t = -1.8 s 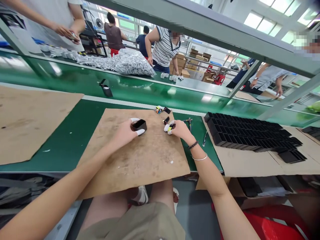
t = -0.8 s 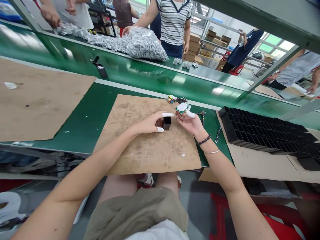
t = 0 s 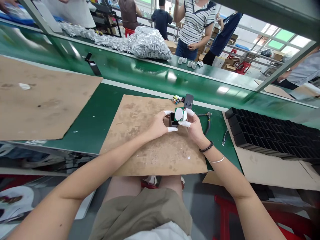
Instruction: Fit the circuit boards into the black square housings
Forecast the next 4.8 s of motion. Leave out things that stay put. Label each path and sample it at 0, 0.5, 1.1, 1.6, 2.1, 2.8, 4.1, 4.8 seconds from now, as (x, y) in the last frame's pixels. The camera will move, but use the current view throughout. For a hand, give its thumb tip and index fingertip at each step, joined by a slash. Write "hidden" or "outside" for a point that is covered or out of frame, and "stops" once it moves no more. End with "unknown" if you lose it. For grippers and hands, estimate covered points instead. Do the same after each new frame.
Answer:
black square housing: (173, 119) (171, 118) (171, 118) (171, 118) (172, 118) (173, 135) (172, 126) (170, 121)
circuit board with black plug cover: (180, 115) (176, 118) (176, 118) (176, 119) (175, 119) (174, 125) (174, 125) (173, 121)
left hand: (177, 129)/(174, 114) (175, 124)/(174, 109) (174, 124)/(175, 110) (175, 124)/(175, 110) (175, 124)/(175, 110) (171, 136)/(175, 131) (173, 133)/(178, 118) (172, 130)/(175, 113)
right hand: (178, 122)/(183, 110) (175, 126)/(180, 114) (174, 126)/(179, 113) (175, 126)/(179, 114) (174, 126)/(177, 113) (183, 120)/(183, 112) (182, 126)/(183, 122) (178, 121)/(180, 117)

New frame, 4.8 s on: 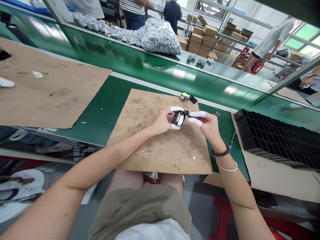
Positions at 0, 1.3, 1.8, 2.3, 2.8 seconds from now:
black square housing: (178, 119) (190, 107) (178, 118) (180, 119) (183, 114)
circuit board with black plug cover: (181, 119) (198, 105) (176, 114) hidden hidden
left hand: (179, 128)/(183, 111) (168, 108)/(166, 99) (174, 114)/(174, 103) (182, 119)/(180, 114) (185, 124)/(182, 105)
right hand: (187, 120)/(189, 116) (188, 117)/(190, 111) (178, 124)/(178, 120) (178, 123)/(179, 112) (187, 114)/(185, 116)

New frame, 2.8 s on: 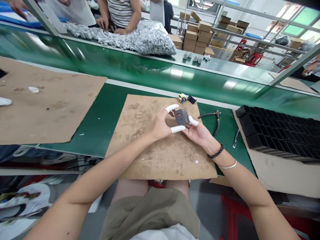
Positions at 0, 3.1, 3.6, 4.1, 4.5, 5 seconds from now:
black square housing: (182, 117) (139, 73) stops
row of black square housings: hidden (263, 143) (265, 145) (290, 143) (171, 97) (154, 100)
black square housing: hidden hidden hidden hidden (175, 106) (156, 116)
left hand: (184, 127)/(179, 107) (259, 146)/(286, 155) (260, 146)/(286, 159) (262, 142)/(314, 144) (167, 101)/(182, 86) (180, 102)/(182, 83)

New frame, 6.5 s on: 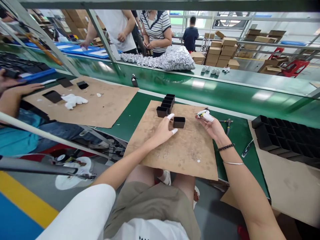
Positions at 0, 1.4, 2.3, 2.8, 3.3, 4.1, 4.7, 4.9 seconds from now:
circuit board with black plug cover: (202, 115) (198, 116) (193, 119) (191, 119) (191, 119) (190, 120) (181, 117) (186, 127)
black square housing: (179, 122) (185, 130) (187, 117) (189, 118) (189, 118) (190, 119) (187, 126) (190, 132)
left hand: (176, 130)/(174, 115) (180, 139)/(190, 117) (189, 124)/(193, 110) (189, 124)/(195, 110) (188, 124)/(196, 110) (188, 124)/(194, 111) (187, 134)/(191, 122) (185, 142)/(192, 128)
right hand: (202, 116)/(203, 113) (199, 118)/(200, 114) (188, 128)/(196, 115) (188, 128)/(195, 114) (188, 127)/(195, 113) (188, 127)/(193, 116) (200, 117)/(206, 107) (200, 116)/(197, 111)

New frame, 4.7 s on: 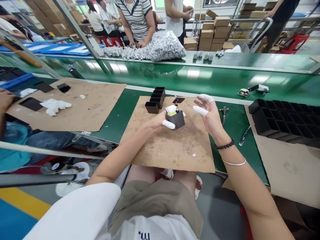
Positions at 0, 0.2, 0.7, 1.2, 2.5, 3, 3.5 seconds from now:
circuit board with black plug cover: (171, 110) (177, 121) (182, 118) (184, 117) (183, 112) stops
black square housing: (175, 120) (178, 127) (178, 120) (180, 120) (185, 117) stops
left hand: (180, 128)/(183, 114) (178, 137)/(186, 122) (187, 131)/(184, 115) (188, 128)/(182, 114) (183, 125)/(177, 105) (174, 114)/(167, 100) (179, 120)/(175, 103)
right hand: (192, 109)/(198, 97) (191, 107)/(188, 102) (185, 115)/(186, 113) (184, 113)/(187, 115) (184, 118)/(185, 116) (182, 119)/(185, 116) (180, 118)/(185, 115)

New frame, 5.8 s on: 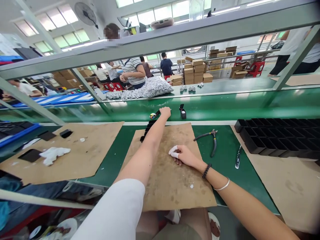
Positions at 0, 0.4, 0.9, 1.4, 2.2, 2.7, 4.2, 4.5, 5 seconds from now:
black square housing: (143, 139) (143, 139) (143, 139) (143, 139) (143, 156) (151, 157) (164, 149) stops
circuit board with black plug cover: (153, 116) (153, 116) (147, 110) (175, 151) (182, 155) (177, 151) (159, 156) stops
circuit board with black plug cover: (169, 112) (169, 114) (180, 127) stops
left hand: (176, 113)/(173, 110) (172, 115)/(170, 113) (156, 106)/(155, 107) (174, 132)/(172, 130) (143, 160)/(145, 149) (144, 160)/(146, 148) (173, 159)/(165, 140) stops
right hand: (171, 156)/(170, 156) (189, 133)/(189, 133) (188, 133)/(188, 133) (188, 134)/(188, 134) (183, 147)/(193, 149) (182, 152)/(182, 147) (169, 162)/(173, 142) (169, 163)/(172, 143) (169, 164)/(173, 145)

